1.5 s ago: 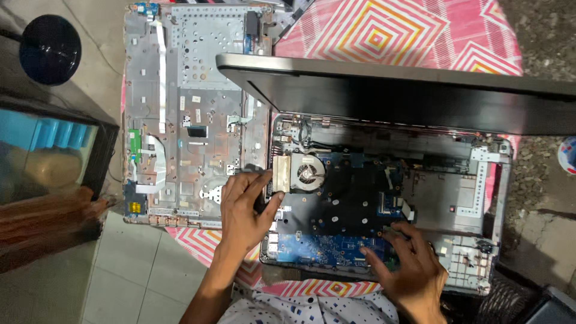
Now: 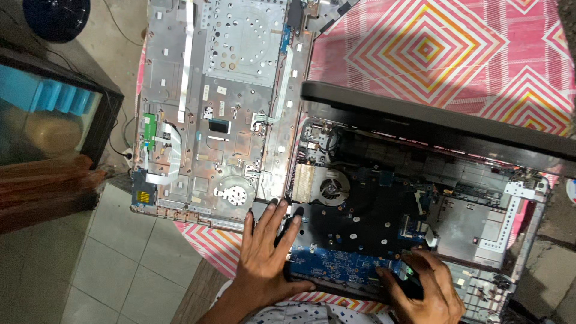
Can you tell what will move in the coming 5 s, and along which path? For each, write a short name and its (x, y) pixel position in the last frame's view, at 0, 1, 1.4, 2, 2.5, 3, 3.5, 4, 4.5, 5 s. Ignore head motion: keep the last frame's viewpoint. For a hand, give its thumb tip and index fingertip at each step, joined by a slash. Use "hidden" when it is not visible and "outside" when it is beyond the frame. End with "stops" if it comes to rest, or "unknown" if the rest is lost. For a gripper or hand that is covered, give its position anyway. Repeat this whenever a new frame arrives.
green-handled screwdriver: hidden (426, 274) (468, 228) (468, 239) stops
blue and black motherboard with fan: (353, 227) (352, 229) (349, 227) (344, 233) (343, 234) (343, 235) (352, 231) (352, 231) (351, 233) (347, 234)
left hand: (320, 289)/(299, 219) (306, 285)/(293, 248) (302, 279)/(291, 246) (294, 275)/(286, 248) (291, 281)/(283, 259) (289, 281)/(280, 247) (320, 197)/(311, 172) (321, 183)/(316, 169) (309, 203)/(312, 169) (308, 175)/(316, 172)
right hand: (383, 267)/(404, 256) (417, 266)/(417, 252) (469, 229)/(475, 217) (302, 192)/(306, 167) (286, 192)/(301, 172) (352, 196)/(353, 168) (417, 273)/(428, 260) (405, 281)/(422, 262) (382, 296)/(405, 263) (359, 291)/(364, 272)

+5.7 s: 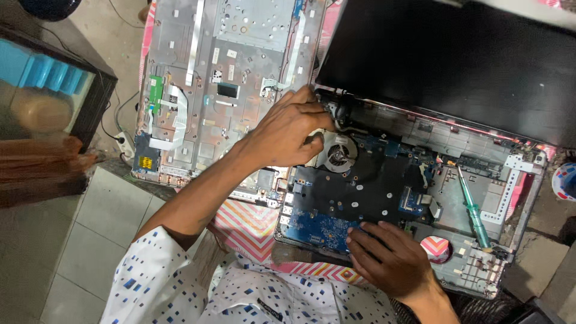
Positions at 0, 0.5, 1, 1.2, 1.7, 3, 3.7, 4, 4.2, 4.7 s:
blue and black motherboard with fan: (353, 196) (352, 197) (352, 196) (352, 195) (352, 194) (349, 195) (358, 191) (358, 192) (361, 193) (365, 190)
left hand: (317, 140)/(328, 132) (311, 142)/(325, 131) (312, 139)/(327, 131) (310, 143)/(322, 133) (312, 135)/(317, 126) (300, 232)/(295, 189) (306, 235)/(299, 192) (310, 224)/(301, 191) (313, 223)/(305, 192) (348, 204)/(350, 154)
right hand: (352, 252)/(349, 242) (353, 251)/(348, 243) (348, 249)/(346, 241) (352, 248)/(347, 240) (349, 245)/(349, 238) (315, 164)/(314, 138) (388, 155)/(391, 135) (379, 160)/(384, 148) (378, 162)/(382, 149) (380, 163)/(390, 146)

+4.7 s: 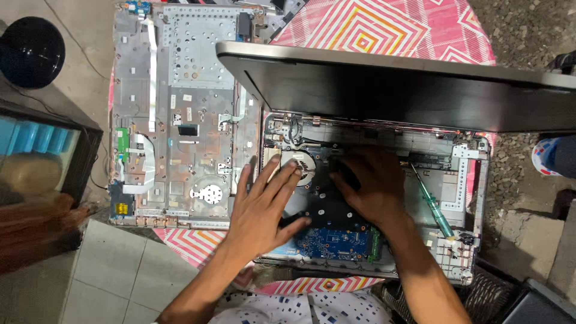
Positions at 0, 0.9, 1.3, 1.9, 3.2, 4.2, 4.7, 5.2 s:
left hand: (310, 218)/(302, 172) (313, 220)/(298, 181) (311, 212)/(297, 186) (302, 206)/(301, 184) (264, 252)/(250, 226) (258, 244)/(254, 226) (254, 253)/(242, 235) (257, 250)/(245, 234)
right hand: (333, 175)/(339, 158) (354, 185)/(373, 163) (360, 178)/(374, 163) (375, 178)/(388, 157) (386, 168)/(391, 160) (385, 168)/(390, 169) (390, 167)/(396, 170) (389, 169)/(394, 172)

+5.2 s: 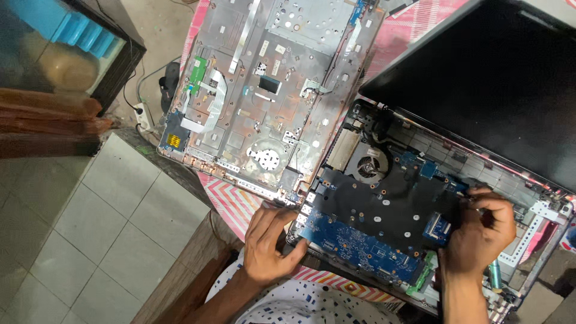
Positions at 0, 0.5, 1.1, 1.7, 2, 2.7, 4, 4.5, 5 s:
left hand: (306, 236)/(296, 216) (301, 238)/(297, 212) (298, 234)/(302, 211) (314, 238)/(306, 214) (321, 253)/(318, 214) (335, 254)/(328, 229) (315, 239)/(317, 221) (314, 237)/(317, 220) (367, 197)/(375, 169)
right hand: (465, 201)/(472, 208) (463, 202)/(467, 206) (440, 202)/(444, 193) (434, 203)/(443, 190) (437, 200)/(445, 188) (466, 192)/(472, 190) (452, 192)/(453, 181) (434, 194)/(445, 179) (435, 190)/(447, 174)

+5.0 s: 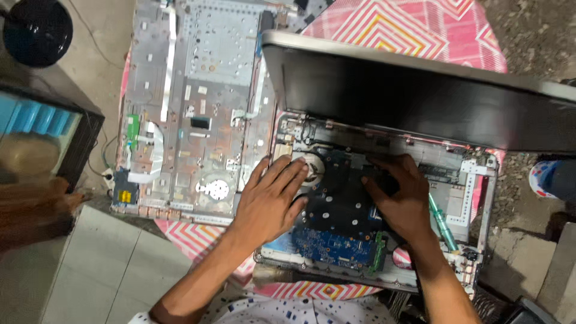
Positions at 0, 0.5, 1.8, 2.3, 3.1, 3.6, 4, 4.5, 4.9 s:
green-handled screwdriver: (439, 219) (439, 219) (439, 219) (446, 215) (343, 177) (317, 142) (320, 146) (317, 199) (317, 201)
left hand: (306, 198)/(307, 170) (306, 197)/(305, 164) (306, 173)/(303, 147) (297, 169)/(297, 155) (318, 246)/(325, 237) (308, 234)/(314, 229) (291, 201)/(281, 176) (296, 203)/(288, 175) (291, 190)/(288, 173)
right hand: (366, 175)/(372, 158) (365, 174)/(372, 157) (391, 237)/(402, 221) (449, 230)/(458, 222) (335, 176)/(344, 171) (307, 142)/(315, 146) (308, 144)/(320, 154) (313, 207)/(316, 200) (314, 216)/(318, 206)

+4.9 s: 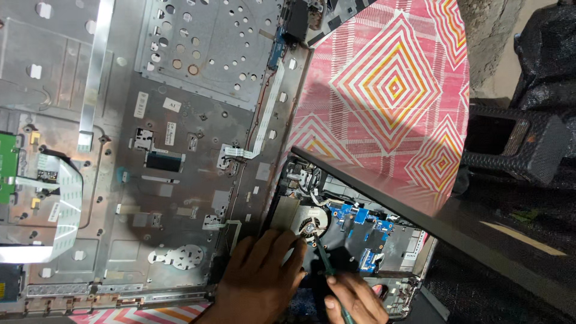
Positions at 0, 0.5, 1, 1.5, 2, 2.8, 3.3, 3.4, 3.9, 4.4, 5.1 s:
green-handled screwdriver: (330, 275) (327, 273) (346, 280) (341, 285) (322, 286) (316, 281) (322, 288) (337, 279) (365, 275) (378, 242) (346, 304)
left hand: (302, 263)/(301, 244) (302, 270)/(307, 242) (303, 284)/(305, 242) (308, 259)/(306, 229) (297, 254)/(306, 229) (301, 250)/(303, 231) (295, 251)/(304, 231) (292, 252)/(301, 233) (294, 273)/(303, 240) (304, 274)/(314, 232) (285, 266)/(316, 241)
right hand: (331, 298)/(328, 279) (328, 299)/(325, 283) (333, 277)/(335, 271) (333, 277)/(328, 269) (309, 283)/(310, 277) (305, 268)/(298, 262) (309, 261)/(306, 270) (323, 265)/(318, 263) (347, 263)/(338, 255) (380, 237)/(372, 234) (360, 290)/(349, 308)

